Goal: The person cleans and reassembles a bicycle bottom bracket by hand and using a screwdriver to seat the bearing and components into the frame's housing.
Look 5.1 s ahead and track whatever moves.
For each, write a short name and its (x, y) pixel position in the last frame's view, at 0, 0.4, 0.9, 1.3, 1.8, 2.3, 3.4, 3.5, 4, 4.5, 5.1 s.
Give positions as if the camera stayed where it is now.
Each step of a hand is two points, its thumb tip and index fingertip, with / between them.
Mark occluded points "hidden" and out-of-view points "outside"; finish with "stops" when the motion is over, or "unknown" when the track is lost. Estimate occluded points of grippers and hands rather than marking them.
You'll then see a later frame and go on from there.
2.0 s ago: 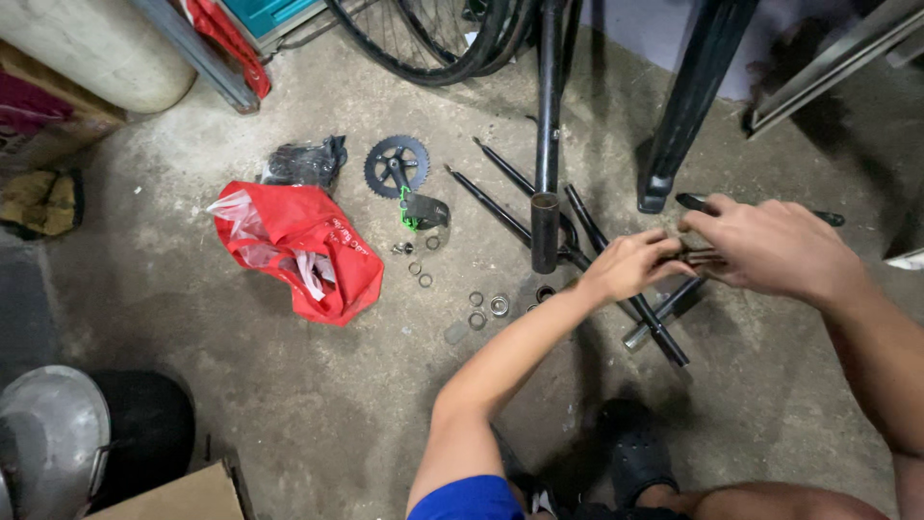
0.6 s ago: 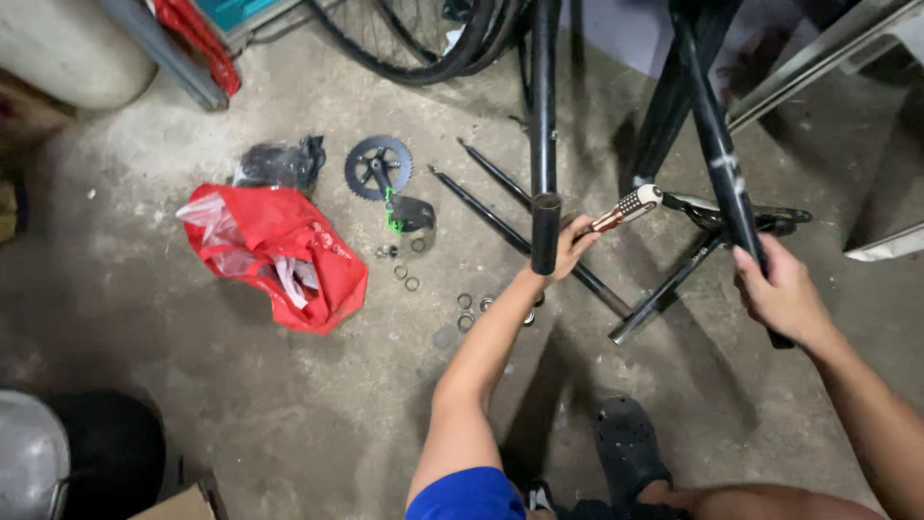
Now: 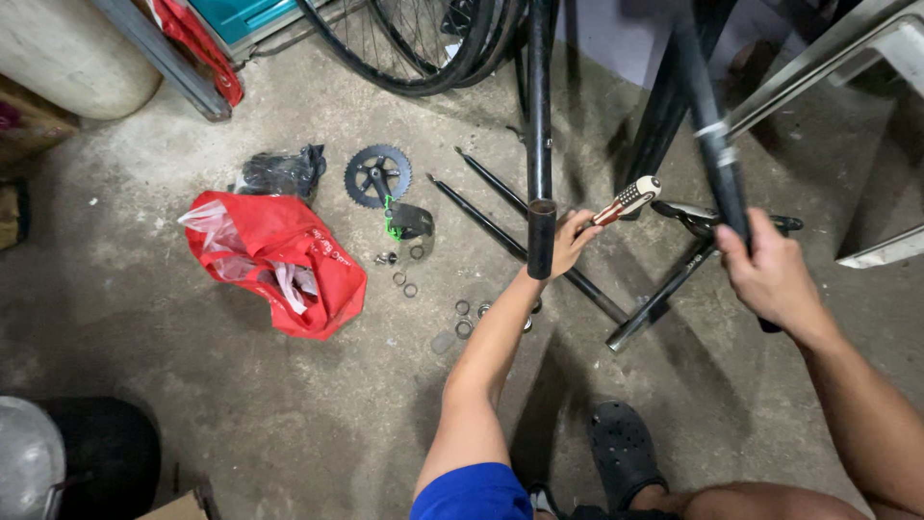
screwdriver with stars-and-stripes handle: (616, 209) (618, 207) (608, 214) (603, 213) (648, 222) (604, 226) (633, 238) (636, 239) (642, 238) (636, 248) (655, 233)
black handlebar tube: (718, 150) (700, 160) (659, 182) (650, 182) (731, 137) (686, 141) (779, 167) (787, 166) (798, 165) (784, 155) (800, 152)
black bottom bracket bearing cup: hidden hidden hidden hidden (605, 240) (568, 251) (528, 255) (530, 252) (533, 255) (566, 263) (568, 263)
left hand: (600, 228)/(597, 222) (601, 230)/(598, 220) (599, 231)/(598, 224) (595, 229)/(590, 221) (620, 243)/(613, 227) (583, 254)/(573, 236) (545, 273)/(537, 240) (549, 273)/(540, 240) (556, 270)/(551, 234) (554, 273)/(567, 247) (568, 279)/(567, 253)
right hand: (710, 238)/(712, 241) (708, 241)/(711, 241) (696, 247)/(700, 247) (691, 249)/(694, 250) (686, 223)/(700, 219) (633, 214)/(641, 211) (671, 233)/(686, 224) (674, 233)/(693, 225) (683, 234)/(707, 231) (671, 241)/(702, 227) (694, 225)/(724, 216)

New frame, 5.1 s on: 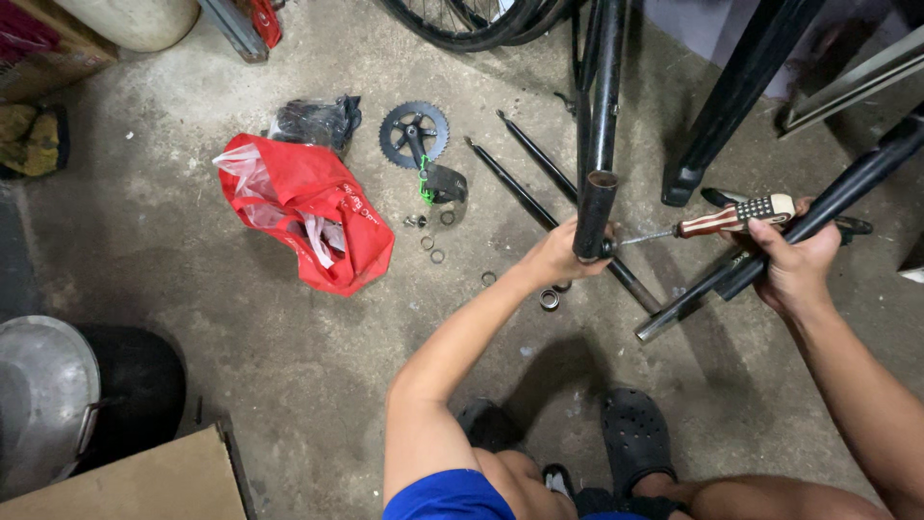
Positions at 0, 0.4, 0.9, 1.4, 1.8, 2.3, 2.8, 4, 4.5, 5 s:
screwdriver with stars-and-stripes handle: (707, 224) (702, 233) (686, 232) (683, 230) (680, 229) (690, 226) (686, 240) (649, 236) (659, 228) (682, 229)
black handlebar tube: (894, 147) (894, 152) (893, 143) (893, 144) (897, 138) (886, 153) (896, 188) (819, 143) (830, 142) (836, 156)
left hand: (605, 264)/(609, 236) (608, 258)/(613, 231) (608, 256)/(616, 227) (616, 264)/(619, 229) (614, 264)/(617, 228) (591, 227)/(615, 232) (594, 217)/(622, 228) (585, 213)/(599, 217) (619, 239)/(618, 225) (604, 253)/(609, 208)
right hand: (755, 219)/(790, 212) (744, 234)/(790, 224) (726, 237)/(774, 223) (720, 237)/(772, 222) (719, 238)/(768, 222) (739, 222)/(772, 214) (729, 246)/(781, 237) (676, 242)/(720, 230) (701, 227)/(731, 212) (731, 219)/(757, 212)

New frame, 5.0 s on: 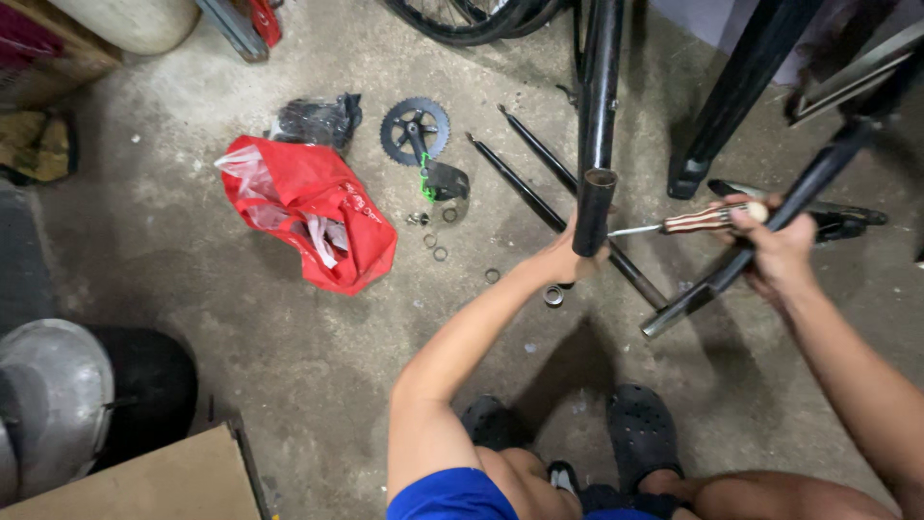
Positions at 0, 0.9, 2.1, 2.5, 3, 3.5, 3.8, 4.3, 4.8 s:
black handlebar tube: (846, 143) (882, 143) (889, 150) (907, 169) (915, 185) (913, 189) (915, 186) (914, 190) (918, 204)
black bottom bracket bearing cup: hidden hidden (609, 220) (611, 214) (617, 205) (616, 208) (619, 204) (617, 211) (622, 194)
left hand: (607, 249)/(612, 203) (624, 246)/(598, 227) (630, 230)/(608, 213) (600, 216)/(614, 201) (607, 208)/(612, 194) (603, 211)/(606, 201) (597, 202)/(603, 200) (608, 210)/(614, 206) (633, 211)/(624, 181)
right hand: (737, 211)/(764, 203) (745, 216)/(778, 214) (723, 235)/(760, 231) (727, 236)/(771, 236) (731, 235)/(778, 239) (738, 234)/(782, 239) (741, 236)/(786, 236) (743, 238)/(787, 241) (740, 237)/(783, 246)

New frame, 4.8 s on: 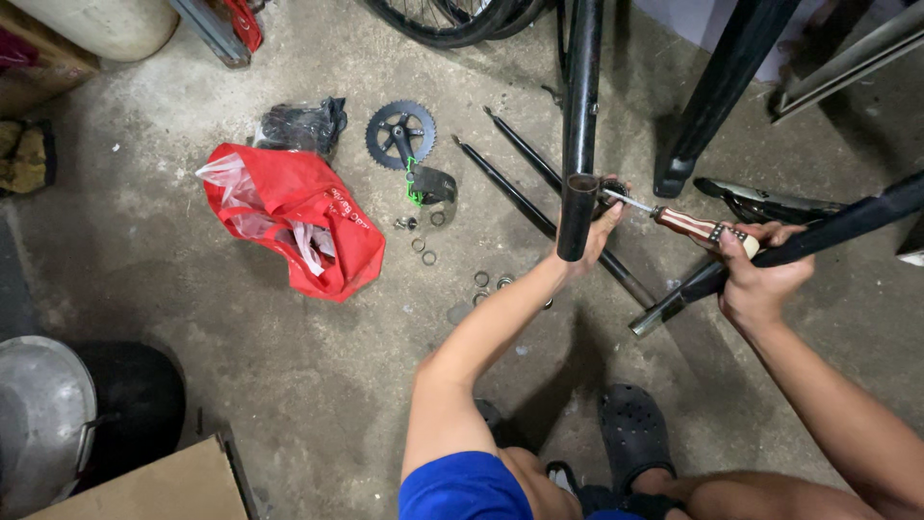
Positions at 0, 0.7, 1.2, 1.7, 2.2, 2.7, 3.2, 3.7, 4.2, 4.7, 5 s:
black handlebar tube: (902, 198) (906, 202) (901, 219) (902, 203) (906, 194) (907, 189) (906, 215) (908, 203) (897, 201) stops
left hand: (621, 209)/(612, 178) (602, 203)/(609, 176) (608, 211)/(613, 190) (618, 206)/(613, 188) (594, 195)/(608, 170) (591, 185)/(615, 174) (612, 200)/(613, 177) (616, 196)/(612, 169) (608, 198)/(607, 171) (609, 192)/(615, 179) (593, 190)/(609, 172)
right hand: (728, 233)/(771, 241) (738, 232)/(782, 239) (730, 236)/(777, 244) (731, 230)/(774, 239) (731, 231)/(774, 238) (730, 232)/(776, 238) (737, 232)/(783, 241) (738, 226)/(781, 237) (736, 228)/(779, 235) (740, 228)/(787, 234) (744, 224)/(793, 230)

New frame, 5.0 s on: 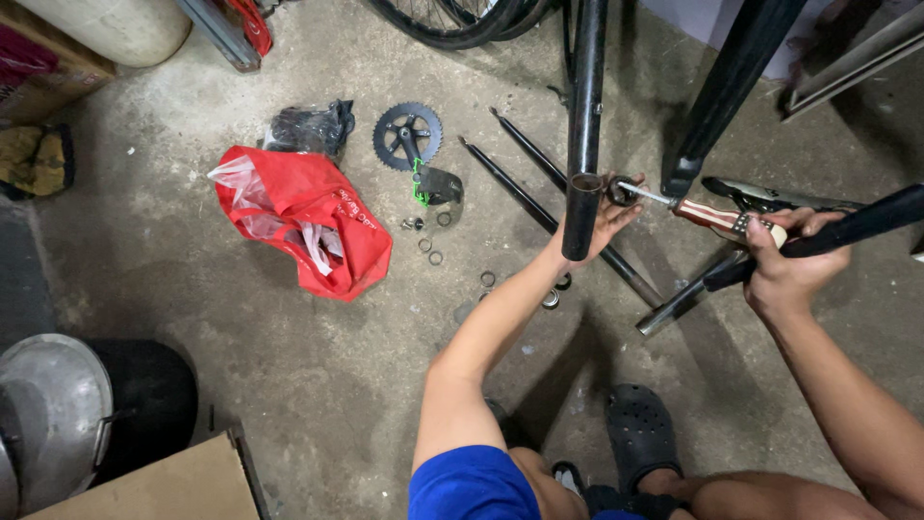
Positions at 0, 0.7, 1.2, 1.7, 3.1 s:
screwdriver with stars-and-stripes handle: (700, 214) (697, 217) (693, 216) (698, 212) (659, 275)
black handlebar tube: (908, 205) (911, 208) (911, 208) (909, 197) (675, 247)
black bottom bracket bearing cup: (622, 191) (624, 191) (620, 188) (624, 187) (623, 229)
left hand: (597, 191)/(613, 173) (615, 196)/(628, 185) (621, 201)/(627, 184) (621, 198)/(622, 172) (643, 233)/(638, 218)
right hand: (751, 224)/(800, 230) (750, 226)/(798, 232) (749, 227)/(800, 232) (749, 225)/(798, 230) (701, 265)/(700, 257)

